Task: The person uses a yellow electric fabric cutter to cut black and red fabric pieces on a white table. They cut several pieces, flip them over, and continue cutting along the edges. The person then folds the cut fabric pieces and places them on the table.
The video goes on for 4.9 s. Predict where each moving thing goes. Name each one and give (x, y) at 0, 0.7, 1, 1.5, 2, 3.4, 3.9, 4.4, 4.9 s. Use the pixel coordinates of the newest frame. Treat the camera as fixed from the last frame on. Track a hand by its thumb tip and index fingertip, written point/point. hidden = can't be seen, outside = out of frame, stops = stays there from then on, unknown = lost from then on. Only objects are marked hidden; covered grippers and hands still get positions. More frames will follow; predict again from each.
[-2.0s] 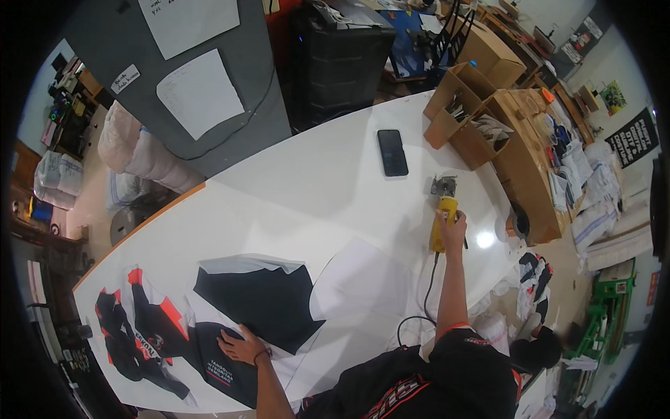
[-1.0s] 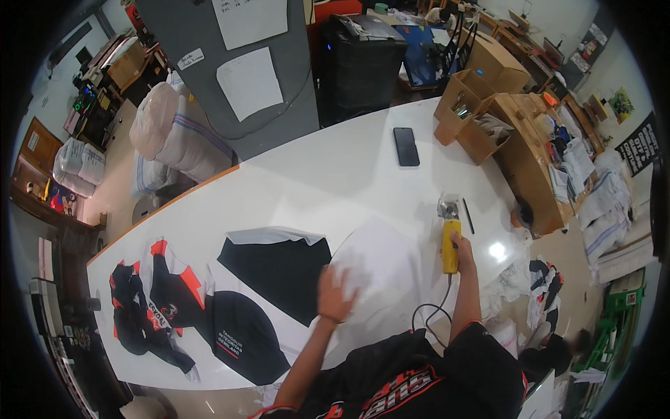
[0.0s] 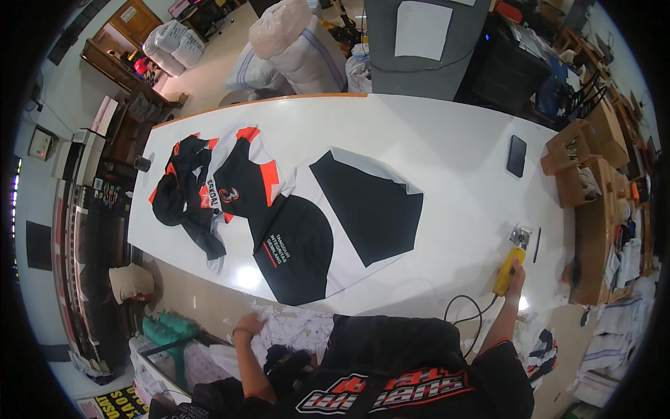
yellow electric fabric cutter: (511, 263) (513, 268) (512, 269) (513, 267) (515, 270) (446, 281) (446, 272) (440, 254) (435, 232)
plain black fabric panel: (372, 207) (415, 210) (446, 212) (390, 264) (376, 230) (355, 263) stops
black fabric panel with white lettering: (294, 249) (333, 187) (429, 129) (384, 174) (348, 143) (345, 166) stops
left hand: (267, 318)/(258, 314) (437, 190)/(434, 170) (431, 225)/(424, 194) (374, 211)/(364, 190) (332, 143)/(309, 133) (329, 286)/(310, 265) unknown
right hand: (516, 257)/(510, 261) (518, 264)/(510, 266) (519, 266)/(511, 266) (520, 263)/(512, 263) (520, 267)/(512, 268) (444, 301)/(460, 273) (444, 290)/(459, 263) (439, 272)/(455, 243) (434, 251)/(449, 221)

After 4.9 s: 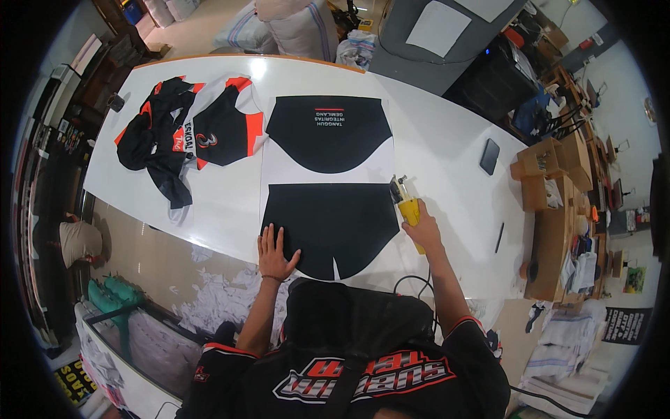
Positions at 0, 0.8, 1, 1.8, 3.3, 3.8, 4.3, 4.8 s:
yellow electric fabric cutter: (407, 207) (425, 234) (444, 249) (445, 281) (407, 266) (406, 264) (404, 247) (399, 215)
plain black fabric panel: (333, 227) (307, 224) (306, 224) (355, 191) (336, 191) stops
black fabric panel with white lettering: (329, 132) (326, 133) (326, 132) (437, 173) (427, 175) stops
right hand: (405, 225)/(421, 198) (426, 250)/(430, 240) (439, 264)/(442, 258) (438, 293)/(442, 287) (402, 285)/(418, 278) (401, 281)/(417, 275) (399, 265)/(416, 257) (395, 234)/(411, 223)

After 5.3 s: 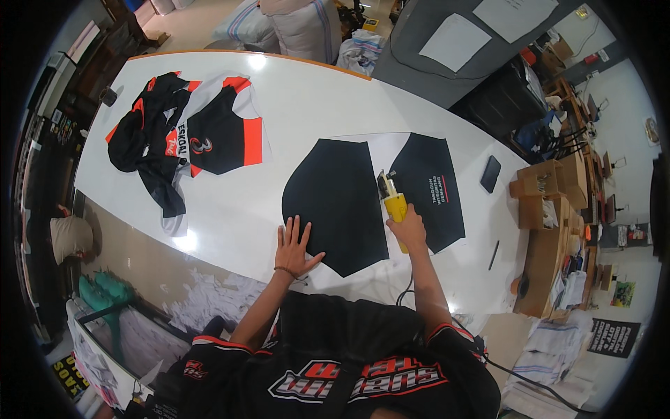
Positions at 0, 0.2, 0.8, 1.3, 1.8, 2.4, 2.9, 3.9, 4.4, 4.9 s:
yellow electric fabric cutter: (395, 204) (392, 190) (383, 140) (379, 230) (376, 261) (371, 240) (367, 230) (363, 197) (407, 234) (436, 267)
plain black fabric panel: (335, 204) (335, 204) (335, 204) (268, 210) (273, 219) (270, 216) (270, 216) (273, 218) (150, 158) (129, 139)
left hand: (323, 254)/(308, 222) (323, 255)/(308, 223) (317, 254)/(305, 222) (283, 219)/(268, 195) (295, 245)/(283, 218) (296, 245)/(285, 218) (296, 245)/(285, 218) (283, 239)/(261, 218) (142, 150)/(124, 146) (344, 215)/(340, 188)
right hand: (389, 223)/(408, 210) (388, 206)/(405, 195) (377, 155)/(394, 146) (381, 250)/(394, 236) (377, 279)/(391, 263) (374, 261)/(386, 242) (369, 250)/(382, 230) (362, 217)/(372, 204) (397, 251)/(404, 241) (425, 275)/(431, 270)

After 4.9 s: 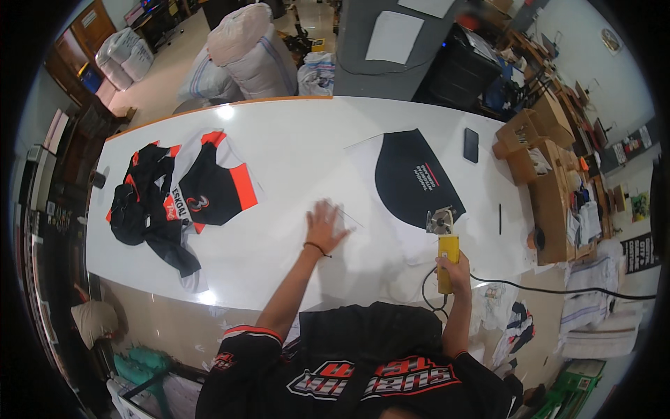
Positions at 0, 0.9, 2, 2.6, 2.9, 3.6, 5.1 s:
yellow electric fabric cutter: (447, 248) (468, 255) (437, 283) (426, 287) (426, 281) (428, 268) (425, 261)
black fabric panel with white lettering: (417, 179) (417, 179) (358, 219) (353, 224) (353, 224) (353, 224) (330, 235)
left hand: (347, 229)/(336, 206) (274, 211)/(263, 212) (322, 239)/(304, 219) unknown
right hand: (439, 259)/(443, 252) (460, 264)/(465, 260) (433, 300)/(444, 291) (420, 304)/(436, 296) (421, 298)/(437, 291) (423, 286)/(439, 277) (428, 278)/(438, 263)

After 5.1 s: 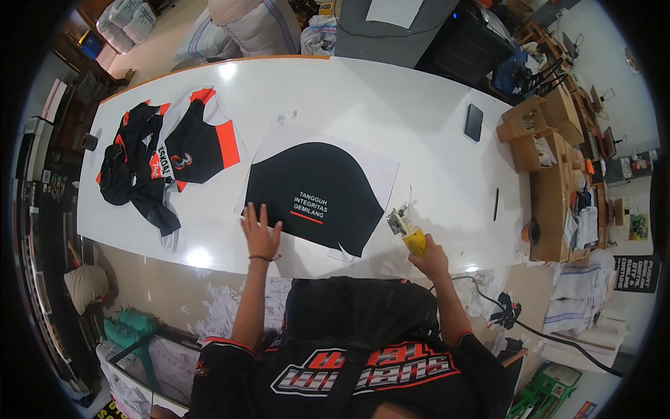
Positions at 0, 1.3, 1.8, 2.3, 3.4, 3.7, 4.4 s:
yellow electric fabric cutter: (410, 237) (391, 187) (381, 163) (363, 142) (311, 133) (297, 138) (270, 147)
left hand: (279, 224)/(262, 205) (298, 236)/(279, 216) unknown
right hand: (412, 255)/(425, 241) (392, 205)/(404, 189) (387, 181)/(394, 158) (375, 156)/(372, 133) (329, 136)/(316, 121) (316, 143)/(302, 126) (288, 153)/(281, 136)

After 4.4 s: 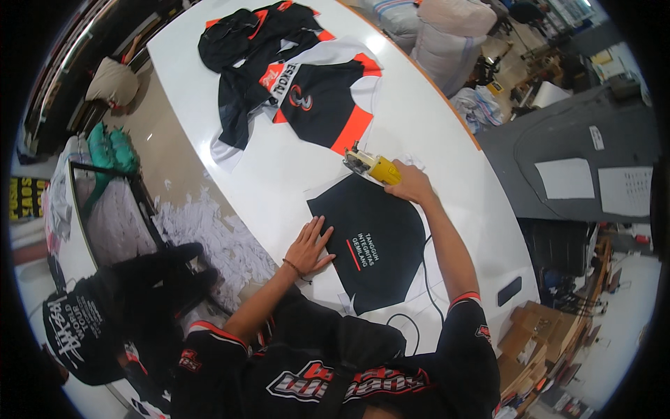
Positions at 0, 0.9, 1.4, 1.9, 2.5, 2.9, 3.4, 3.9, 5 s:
yellow electric fabric cutter: (379, 169) (389, 373) (390, 369) (403, 343) (417, 335) (431, 323) (441, 314) (452, 322) (446, 331)
black fabric panel with white lettering: (370, 241) (369, 234) (401, 272) (385, 262) (384, 262) (384, 262) (384, 262) (384, 262) (226, 38)
left hand: (335, 256)/(331, 227) (397, 260)/(410, 228) (360, 274)/(379, 251) (334, 241)/(341, 211) unknown
right hand: (389, 190)/(395, 169) (375, 375)/(384, 371) (374, 368)/(385, 369) (383, 344)/(397, 350) (396, 338)/(409, 342) (412, 325)/(424, 329) (423, 315)/(434, 319) (442, 316)/(442, 316) (441, 319)/(453, 319)

